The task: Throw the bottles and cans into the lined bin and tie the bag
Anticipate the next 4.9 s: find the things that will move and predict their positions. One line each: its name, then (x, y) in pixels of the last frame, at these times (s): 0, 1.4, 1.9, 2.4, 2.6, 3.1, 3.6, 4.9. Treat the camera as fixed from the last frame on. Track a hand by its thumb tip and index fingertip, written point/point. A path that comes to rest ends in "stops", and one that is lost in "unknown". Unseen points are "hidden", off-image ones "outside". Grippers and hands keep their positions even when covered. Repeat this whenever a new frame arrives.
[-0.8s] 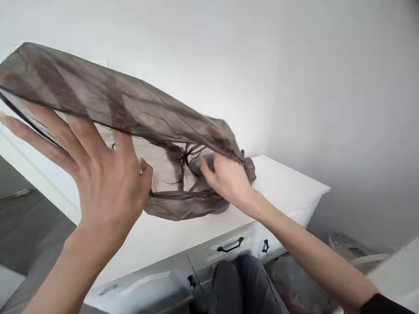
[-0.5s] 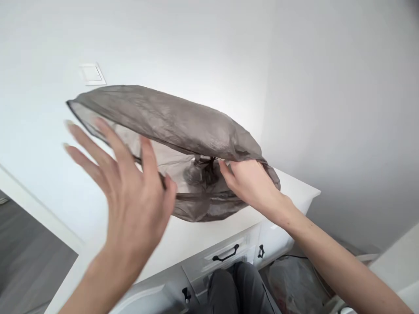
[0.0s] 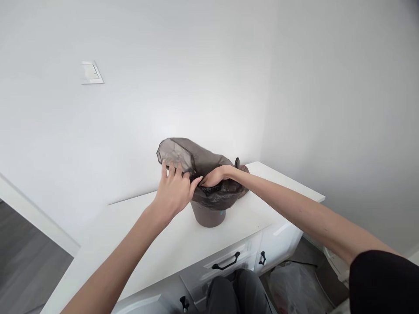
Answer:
dark translucent bin liner: (200, 170) (211, 188) (211, 190) (205, 189) (206, 187) (221, 186) (269, 182) (269, 182)
left hand: (200, 180)/(190, 177) (189, 214)/(189, 215) (175, 231)/(174, 222) stops
right hand: (203, 184)/(203, 184) (239, 212)/(233, 205) (225, 183)/(215, 181) (198, 187)/(194, 186) (209, 193)/(206, 188) (231, 204)/(219, 188) (223, 244)/(208, 235) (219, 219)/(219, 208)

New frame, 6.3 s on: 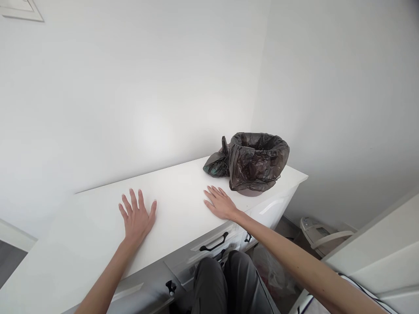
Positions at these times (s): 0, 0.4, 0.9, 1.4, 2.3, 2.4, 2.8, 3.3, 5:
dark plastic carrying bag: (217, 162) (217, 162) (217, 162) (216, 161) (192, 183) (186, 189) (186, 193) (184, 193) (177, 195)
left hand: (155, 203)/(140, 190) (156, 201)/(138, 190) (155, 202)/(140, 193) (154, 206)/(144, 200) (154, 208)/(146, 201) (154, 208)/(146, 201) (155, 212)/(148, 203) (169, 208)/(172, 195) (155, 195)/(156, 197)
right hand: (205, 201)/(205, 191) (205, 201)/(205, 191) (205, 201)/(205, 191) (207, 182)/(206, 168) (194, 194)/(188, 185) (190, 202)/(183, 191) (207, 189)/(203, 181) (195, 200)/(192, 191) (203, 195)/(198, 189)

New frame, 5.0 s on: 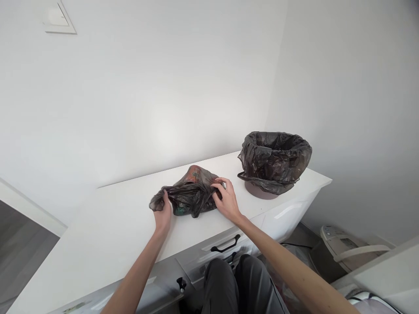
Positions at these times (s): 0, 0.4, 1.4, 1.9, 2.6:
dark plastic carrying bag: (190, 193) (191, 192) (196, 198) (193, 201) (200, 198)
left hand: (169, 191)/(169, 193) (152, 188)/(137, 180) (196, 224)/(198, 220) (185, 222)/(180, 228) (189, 208)/(178, 217)
right hand: (215, 193)/(211, 187) (227, 185)/(222, 181) (231, 189)/(229, 179) (219, 210)/(213, 210) (230, 200)/(230, 188)

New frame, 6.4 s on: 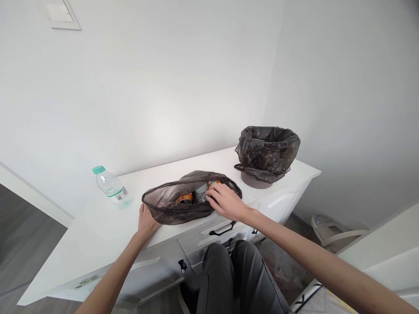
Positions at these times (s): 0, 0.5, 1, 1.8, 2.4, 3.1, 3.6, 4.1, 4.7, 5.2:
dark plastic carrying bag: (190, 198) (192, 196) (195, 195) (200, 190) (205, 186) (205, 210) (204, 212) (203, 216) (209, 216) (203, 216)
clear bottle with teal cap: (202, 192) (202, 192) (202, 192) hidden hidden (218, 200) (217, 199) (228, 202) (252, 207) hidden
orange soda can: (185, 199) (182, 194) (185, 190) (202, 183) (221, 177) (150, 199) (107, 212) (106, 214) stops
orange soda can: (213, 184) (213, 184) (213, 184) (213, 184) (213, 184) (213, 184) (213, 184) (213, 184) (220, 188) (224, 190)
right hand: (210, 198)/(205, 196) (193, 200)/(178, 193) (194, 198)/(180, 196) unknown

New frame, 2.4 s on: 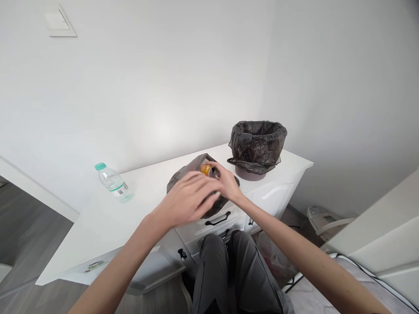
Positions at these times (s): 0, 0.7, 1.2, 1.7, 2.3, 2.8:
dark plastic carrying bag: (196, 179) (195, 200) (198, 203) (196, 206) (183, 195) (197, 207)
clear bottle with teal cap: hidden (206, 190) (209, 191) (218, 193) (219, 188) hidden
orange soda can: (209, 170) (147, 192) (110, 205) (109, 207) (106, 205) (106, 205)
orange soda can: (208, 178) (208, 178) (208, 178) (208, 178) (214, 181) (217, 182)
right hand: (203, 179)/(204, 165) (212, 191)/(209, 177) (212, 198)/(220, 192) (218, 193)/(221, 192) (221, 175)/(223, 166) (227, 186)/(226, 182)

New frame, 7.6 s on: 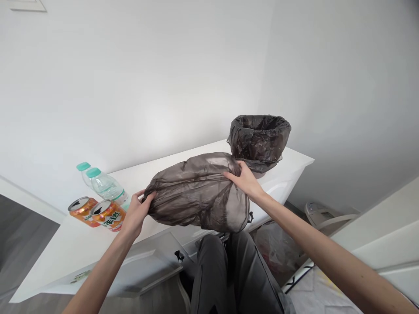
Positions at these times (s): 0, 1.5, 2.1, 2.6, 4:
left hand: (158, 190)/(151, 190) (171, 210)/(174, 199) (173, 218)/(172, 219) (168, 210)/(174, 198) (189, 209)/(196, 191)
right hand: (225, 172)/(231, 163) (233, 214)/(212, 206) (219, 179)/(216, 159) (183, 192)/(177, 179) (200, 190)/(197, 184)

